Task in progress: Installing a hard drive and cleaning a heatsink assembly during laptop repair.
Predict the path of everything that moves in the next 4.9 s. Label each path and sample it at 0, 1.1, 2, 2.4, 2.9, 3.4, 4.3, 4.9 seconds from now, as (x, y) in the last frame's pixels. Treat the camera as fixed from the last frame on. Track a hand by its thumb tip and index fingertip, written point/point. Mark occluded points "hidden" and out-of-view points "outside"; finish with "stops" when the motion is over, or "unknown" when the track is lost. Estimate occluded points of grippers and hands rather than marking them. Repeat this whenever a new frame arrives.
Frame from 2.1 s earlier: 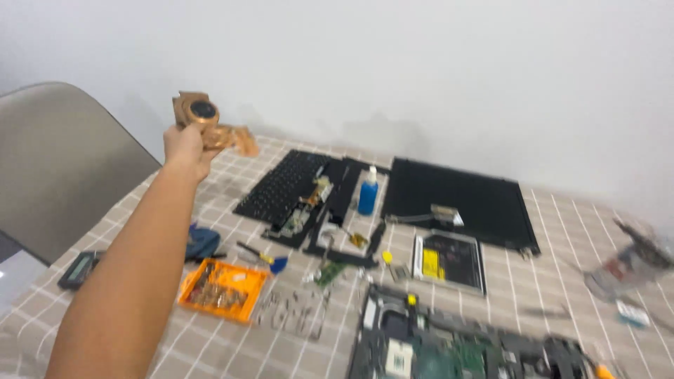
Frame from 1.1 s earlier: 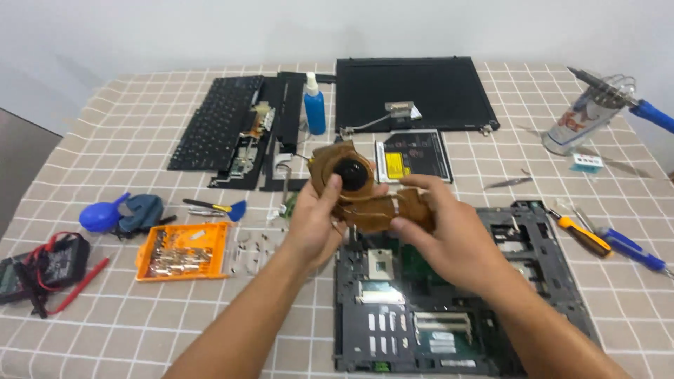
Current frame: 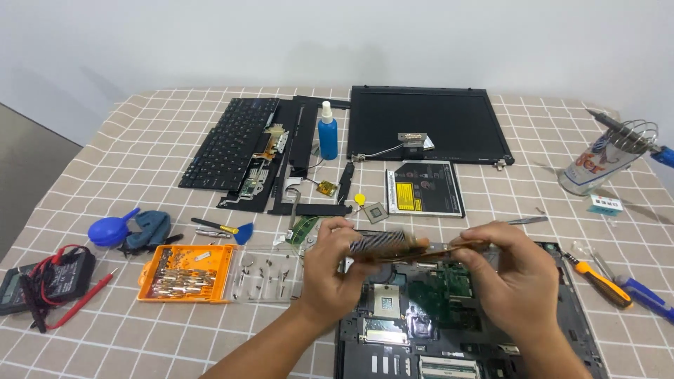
copper heatsink and fan assembly: (409, 249) (442, 240) (459, 252) (445, 245) (436, 235) (441, 243) (441, 249) (439, 249)
left hand: (373, 260)/(369, 254) (406, 301)/(388, 261) (418, 314)/(397, 276) (411, 297)/(389, 249) (397, 287)/(378, 231) (394, 303)/(372, 242) (394, 323)/(368, 257) (394, 320)/(367, 253)
right hand: (457, 252)/(466, 236) (478, 244)/(491, 239) (439, 283)/(448, 243) (435, 285)/(423, 261) (444, 289)/(475, 249) (441, 289)/(487, 264) (458, 280)/(445, 272) (456, 280)/(443, 270)

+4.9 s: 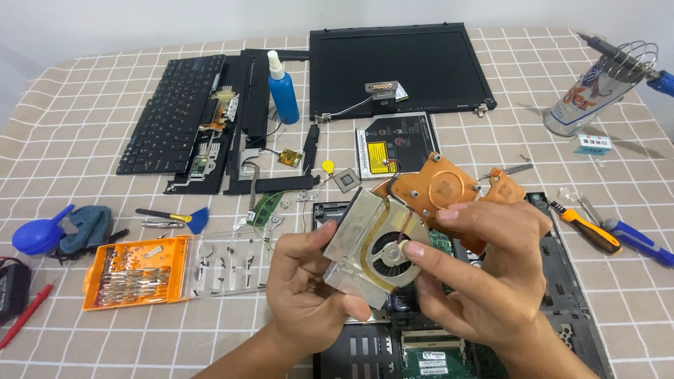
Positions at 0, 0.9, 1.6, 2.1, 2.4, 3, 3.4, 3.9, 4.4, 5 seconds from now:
copper heatsink and fan assembly: (409, 221) (400, 226) (402, 216) (394, 207) (411, 204) (417, 212) (425, 223) (425, 223) (410, 220) (331, 209)
left hand: (360, 310)/(328, 233) (384, 332)/(348, 257) (362, 278)/(343, 214) (330, 220)/(324, 182) (324, 204)/(340, 186) (322, 204)/(353, 202) (338, 221)/(338, 246) (338, 224)/(339, 246) (334, 210)/(360, 198) (318, 183)/(349, 176)
right hand: (429, 256)/(413, 248) (423, 265)/(397, 264) (414, 261)/(401, 237) (409, 233)/(433, 193) (462, 208)/(475, 196) (457, 215)/(510, 189) (471, 194)/(492, 172) (473, 195)/(491, 174) (474, 233)/(506, 225) (374, 287)/(364, 264)

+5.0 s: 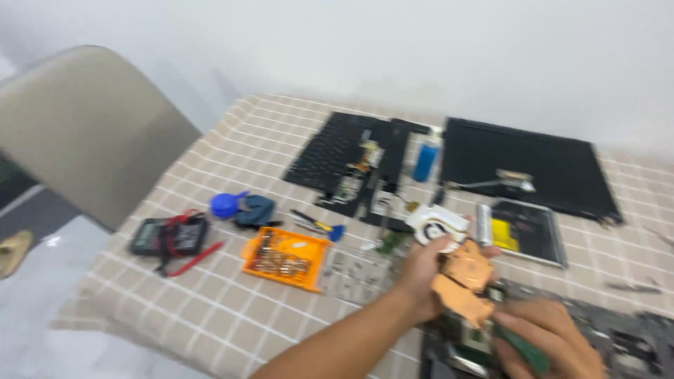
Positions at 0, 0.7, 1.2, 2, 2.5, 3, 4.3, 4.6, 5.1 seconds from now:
copper heatsink and fan assembly: (455, 261) (476, 223) (481, 237) (482, 267) (557, 296) (529, 275) (580, 334) (569, 326) (587, 315)
blue cleaning cloth: (256, 210) (256, 210) (270, 185) (590, 276) (633, 278) hidden (608, 321) (592, 316) (658, 313)
left hand: (450, 235)/(480, 238) (444, 215)/(437, 205) (438, 217)/(431, 205) (468, 240)/(499, 234) (534, 246)/(580, 256) (497, 239)/(557, 254) (567, 318)/(592, 332) (581, 306)/(588, 327) (593, 323)/(577, 275)
right hand: (495, 342)/(495, 315) (256, 199)/(262, 182) (270, 169)/(279, 171) (588, 249)/(571, 249) (673, 253)/(644, 255) (538, 308)/(524, 292) (654, 270)/(622, 300) (661, 271)/(600, 263) outside

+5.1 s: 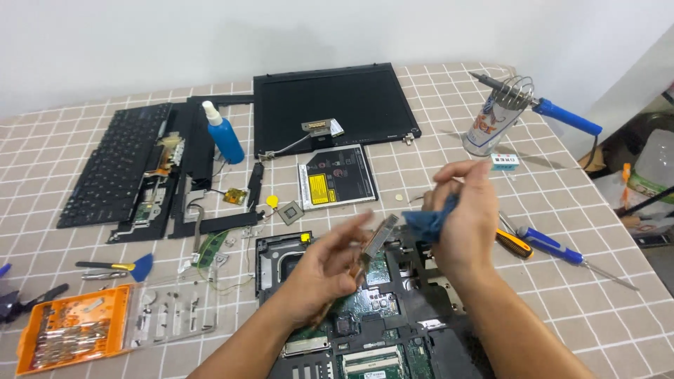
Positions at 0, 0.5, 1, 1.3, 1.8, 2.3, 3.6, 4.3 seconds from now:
copper heatsink and fan assembly: (366, 258) (356, 245) (379, 216) (367, 216) (353, 215) (358, 217) stops
blue cleaning cloth: (430, 221) (389, 216) (428, 218) (432, 178) (411, 201) (422, 200) (416, 197) (409, 196)
left hand: (349, 278)/(369, 213) (377, 271)/(344, 200) (351, 244)/(367, 220) (347, 237)/(354, 213) (338, 232)/(339, 213) (339, 233)/(340, 215) (343, 239)/(343, 232) (341, 236)/(341, 227)
right hand: (489, 163)/(442, 178) (410, 197)/(378, 181) (436, 163)/(439, 159) (421, 169)/(445, 147) (411, 184)/(396, 161) (423, 175)/(411, 176) (414, 181)/(414, 184) (409, 181)/(402, 175)

